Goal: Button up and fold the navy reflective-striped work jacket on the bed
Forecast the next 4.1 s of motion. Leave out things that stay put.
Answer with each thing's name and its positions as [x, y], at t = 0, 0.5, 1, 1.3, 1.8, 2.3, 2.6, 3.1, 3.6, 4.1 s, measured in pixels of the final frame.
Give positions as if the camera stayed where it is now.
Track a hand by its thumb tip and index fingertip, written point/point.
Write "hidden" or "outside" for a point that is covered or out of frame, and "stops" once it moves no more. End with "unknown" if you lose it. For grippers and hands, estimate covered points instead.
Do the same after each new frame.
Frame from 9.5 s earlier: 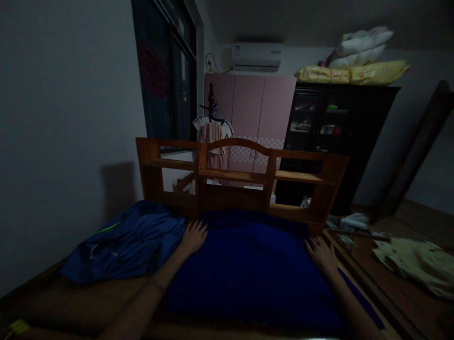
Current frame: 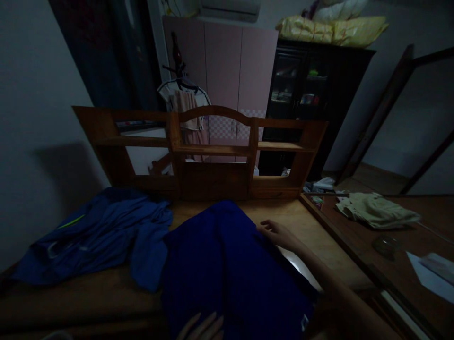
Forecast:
dark navy folded garment: [231, 276] [283, 261] [322, 249] [321, 249] [298, 216] stops
right hand: [260, 228]/[261, 226] [292, 207]/[287, 200] [315, 218]/[316, 203] [304, 229]/[298, 219] [262, 195]/[267, 195] [267, 206]/[267, 209] stops

